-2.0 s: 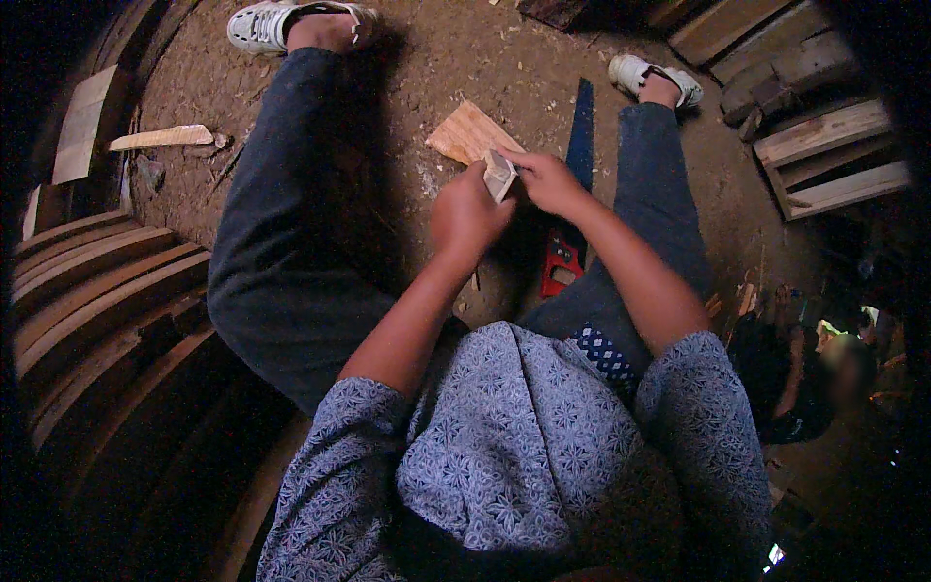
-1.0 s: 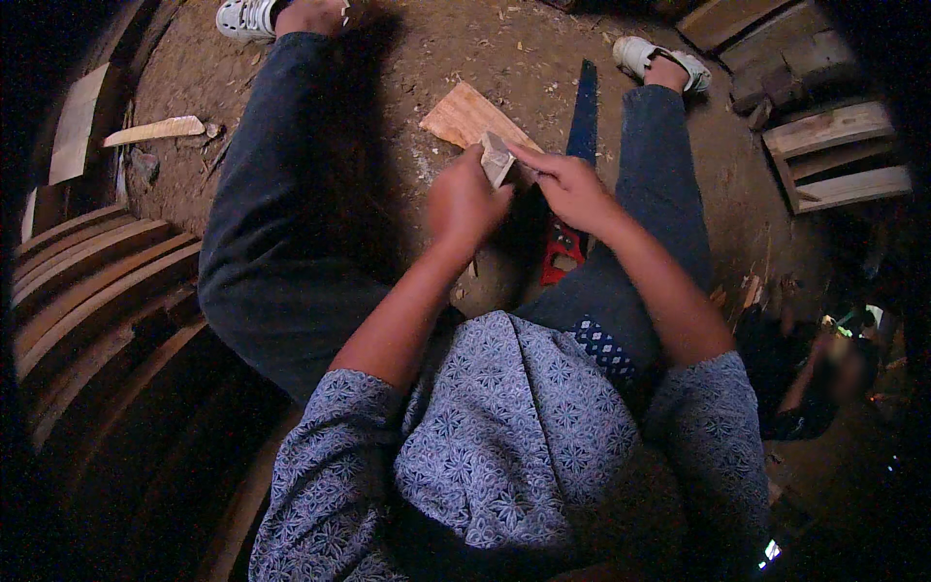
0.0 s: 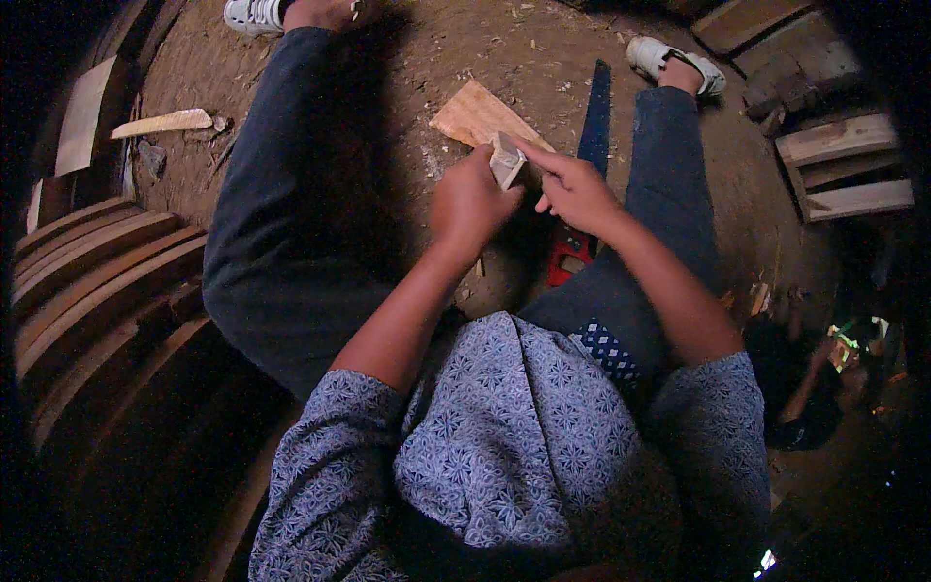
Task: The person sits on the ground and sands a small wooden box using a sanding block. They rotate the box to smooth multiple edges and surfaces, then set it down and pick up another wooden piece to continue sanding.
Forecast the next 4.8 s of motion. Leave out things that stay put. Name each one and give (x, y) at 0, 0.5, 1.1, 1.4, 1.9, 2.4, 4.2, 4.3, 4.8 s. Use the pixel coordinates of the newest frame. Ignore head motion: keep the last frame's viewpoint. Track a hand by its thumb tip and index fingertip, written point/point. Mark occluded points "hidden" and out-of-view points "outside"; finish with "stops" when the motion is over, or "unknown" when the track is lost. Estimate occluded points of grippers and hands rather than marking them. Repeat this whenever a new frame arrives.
small wooden box: (505, 162) (499, 162) (482, 164) (475, 163) (480, 161) (470, 163) (471, 162) (470, 167) (511, 209)
reddish-brown sanding block: (532, 167) (525, 151) (520, 152) (517, 153) (512, 154) hidden (517, 160) (507, 165) (609, 172)
left hand: (512, 191)/(490, 156) (510, 190)/(488, 158) (497, 187)/(475, 160) (495, 186)/(471, 157) (495, 185)/(475, 159) (491, 184)/(467, 158) (487, 182)/(464, 155) (490, 184)/(469, 157) (515, 268)/(499, 242)
right hand: (548, 186)/(513, 144) (530, 159)/(507, 133) (522, 170)/(492, 138) (517, 169)/(494, 132) (520, 164)/(501, 137) (515, 168)/(491, 138) (516, 166)/(501, 138) (512, 171)/(496, 146) (623, 168)/(605, 148)

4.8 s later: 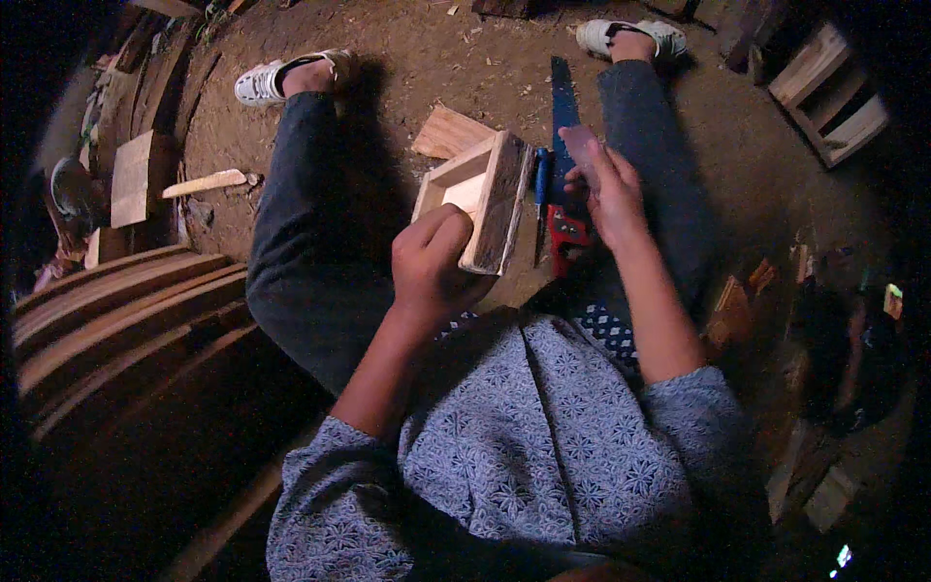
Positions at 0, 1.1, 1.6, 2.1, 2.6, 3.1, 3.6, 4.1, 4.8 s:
small wooden box: (473, 199) (478, 196) (472, 183) (470, 180) (469, 181) (474, 181) (479, 184) (478, 183) (471, 186)
reddish-brown sanding block: (580, 153) (492, 172) hidden hidden hidden (535, 143) (519, 154) (502, 166) (488, 168)
left hand: (493, 255)/(466, 230) (492, 231)/(469, 208) (483, 210)/(462, 175) (487, 202)/(462, 180) stops
right hand: (588, 143)/(572, 133) (535, 208)/(483, 169) (519, 155)/(501, 131) (510, 177)/(476, 152) (510, 184)/(477, 156) (538, 153)/(524, 141) (513, 183)/(495, 161) (506, 174)/(498, 162) (498, 168)/(494, 176)

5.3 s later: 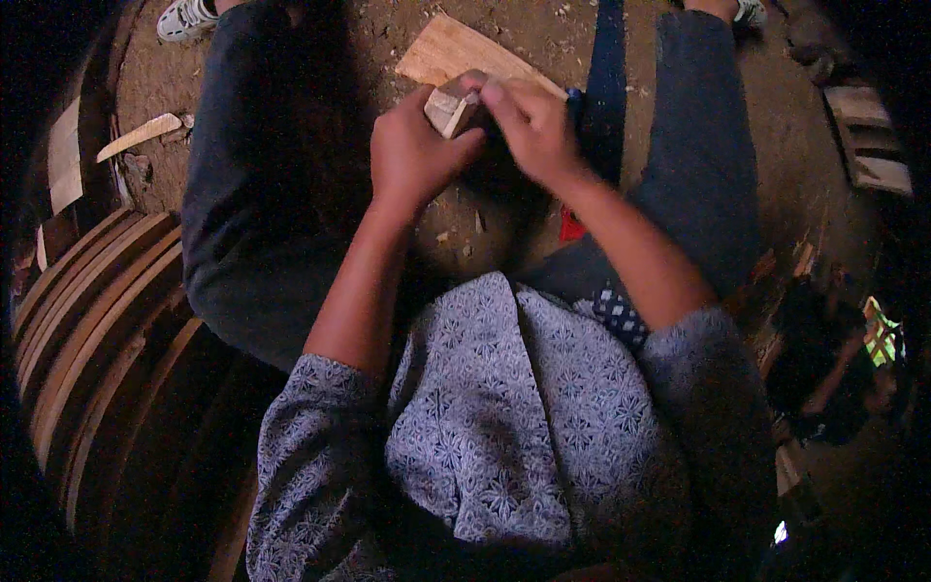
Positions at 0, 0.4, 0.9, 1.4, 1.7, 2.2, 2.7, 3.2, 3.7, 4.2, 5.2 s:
reddish-brown sanding block: (479, 84) (468, 98) (482, 75) (450, 97) (516, 56) (512, 89) (488, 94) (534, 79) (596, 63) (611, 69) (641, 80)
left hand: (479, 137)/(444, 107) (473, 131)/(438, 103) (469, 129)/(438, 101) (471, 124)/(437, 103) (463, 128)/(435, 99) (467, 135)/(439, 105) (471, 135)/(442, 103) (469, 134)/(434, 101) (484, 176)/(461, 137) (480, 167)/(446, 86) (488, 168)/(459, 146)
right hand: (491, 89)/(482, 92) (478, 100)/(472, 104) (479, 90)/(475, 96) (459, 112)/(441, 107) (514, 65)/(506, 59) (500, 92)/(492, 74) (504, 108)/(475, 78) (505, 111)/(465, 70) (595, 64)/(573, 18) (548, 108)/(481, 54) (640, 91)/(633, 47)

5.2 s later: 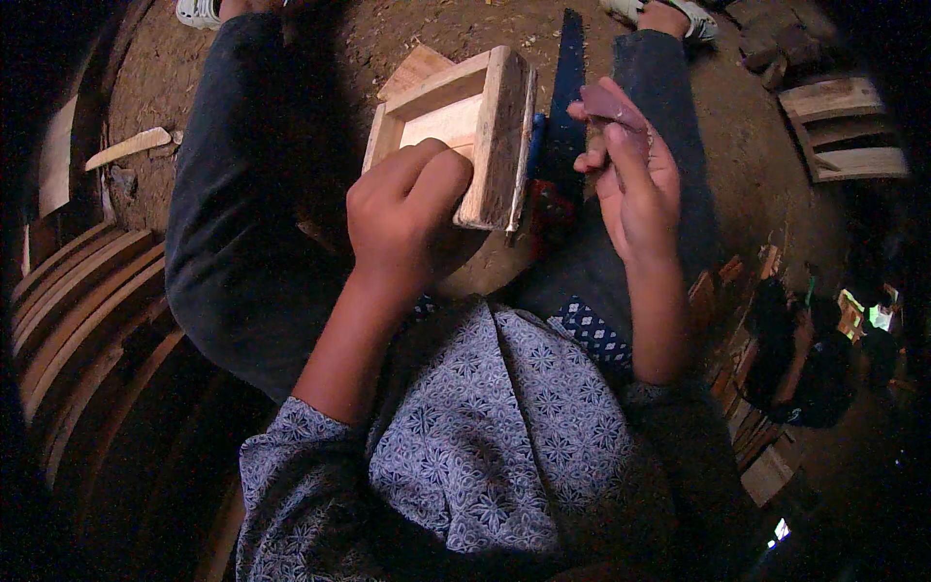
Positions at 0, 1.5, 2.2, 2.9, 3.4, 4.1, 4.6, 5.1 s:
small wooden box: (454, 140) (460, 63) (463, 56) (462, 66) (467, 61) (467, 40) (453, 47) (457, 49)
reddish-brown sanding block: (612, 116) (538, 30) (516, 28) (507, 34) (516, 26) (577, 6) (502, 31) (504, 22)
left hand: (474, 198)/(450, 179) (484, 103)/(461, 78) (470, 108)/(454, 75) (473, 108)/(457, 83) (477, 104)/(461, 76) (481, 80)/(460, 64) (474, 86)/(453, 68) (477, 87)/(455, 66)
right hand: (611, 127)/(607, 85) (548, 47)/(544, 33) (518, 41)/(494, 16) (509, 52)/(478, 33) (507, 48)/(484, 36) (559, 14)/outside (502, 52)/(477, 18) (513, 49)/(479, 28)

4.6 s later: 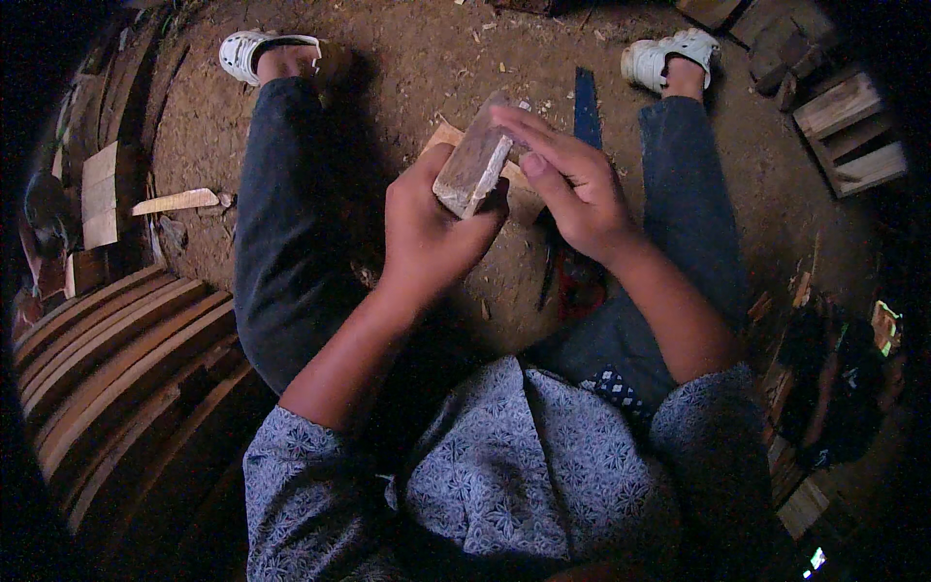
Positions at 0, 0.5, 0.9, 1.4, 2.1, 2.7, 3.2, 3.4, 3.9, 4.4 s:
reddish-brown sanding block: (519, 145) (521, 134) (522, 126) (551, 128) (529, 145) (523, 135) (519, 126) hidden hidden hidden
left hand: (497, 197)/(478, 177) (500, 199)/(480, 176) (494, 199)/(475, 174) (497, 200)/(479, 178) (489, 203)/(471, 175) (477, 195)/(460, 172) (484, 189)/(466, 167) (483, 196)/(466, 170) (487, 207)/(469, 175) (489, 213)/(472, 188)
right hand: (520, 169)/(496, 132) (530, 164)/(499, 139) (533, 152)/(508, 125) (548, 148)/(534, 108) (536, 164)/(498, 123) (521, 167)/(478, 130) (551, 150)/(518, 109) (523, 181)/(479, 136) (536, 175)/(492, 134) (534, 169)/(491, 132)

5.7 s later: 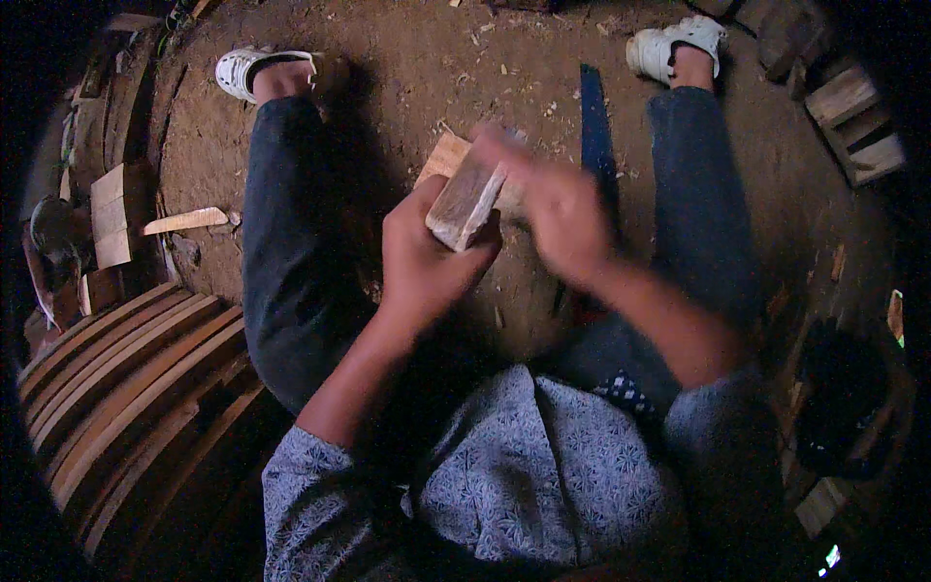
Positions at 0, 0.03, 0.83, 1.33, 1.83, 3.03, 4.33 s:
small wooden box: (471, 189) (468, 190) (472, 169) (472, 191) (515, 238) (544, 302) (557, 214)
reddish-brown sanding block: hidden hidden (557, 145) (619, 139) (599, 181) (653, 335) hidden
left hand: (488, 231)/(471, 208) (485, 231)/(467, 208) (489, 216)/(463, 193) (502, 246)/(462, 228) (535, 314)/(505, 270) (397, 303)/(488, 241) (374, 241)/(413, 193)
right hand: (522, 190)/(477, 166) (518, 206)/(470, 182) (563, 167)/(534, 117) (624, 124)/(594, 88) (543, 241)/(567, 102) (637, 356)/(622, 293) (609, 267)/(604, 250)

